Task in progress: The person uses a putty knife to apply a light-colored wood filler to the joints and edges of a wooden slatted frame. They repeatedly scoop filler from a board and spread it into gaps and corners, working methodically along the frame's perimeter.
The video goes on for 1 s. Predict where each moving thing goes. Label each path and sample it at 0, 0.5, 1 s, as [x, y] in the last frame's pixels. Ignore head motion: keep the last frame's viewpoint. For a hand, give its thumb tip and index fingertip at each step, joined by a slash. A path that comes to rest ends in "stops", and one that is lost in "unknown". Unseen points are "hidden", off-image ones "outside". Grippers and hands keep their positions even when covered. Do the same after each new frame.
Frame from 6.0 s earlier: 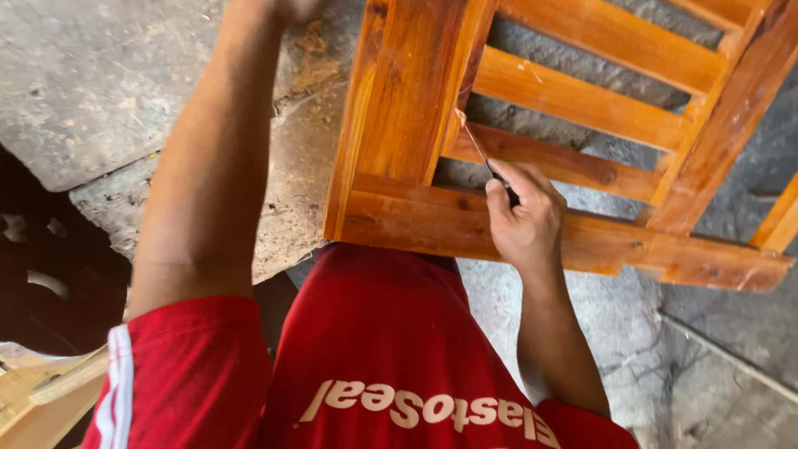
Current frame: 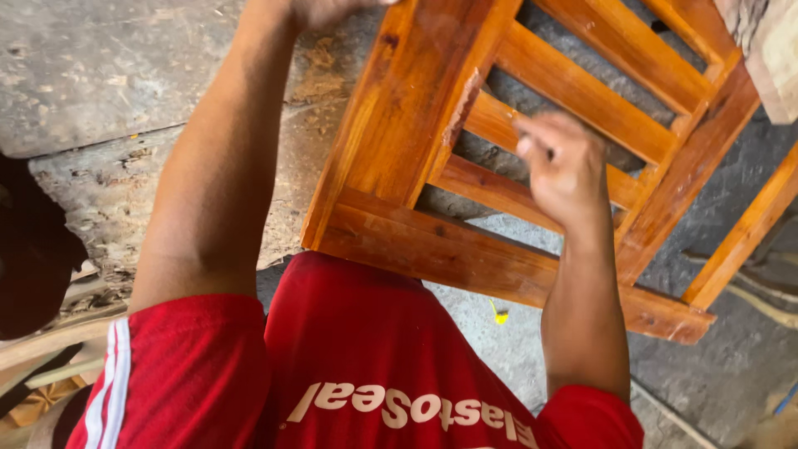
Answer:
narrow putty knife: [521, 126] [496, 119] [461, 141]
right hand: [516, 139]/[511, 118] [519, 142]/[506, 125] [494, 155]/[489, 145]

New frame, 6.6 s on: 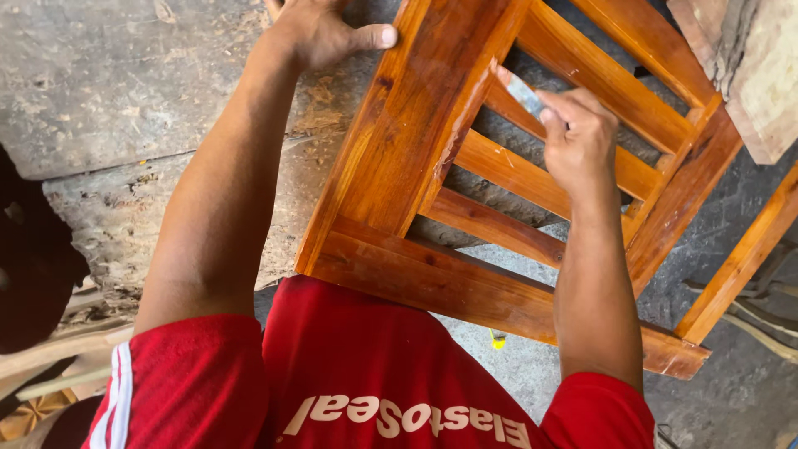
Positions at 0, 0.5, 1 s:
narrow putty knife: [526, 97] [522, 109] [486, 163]
right hand: [540, 122]/[532, 105] [536, 132]/[527, 116] [512, 161]/[504, 146]

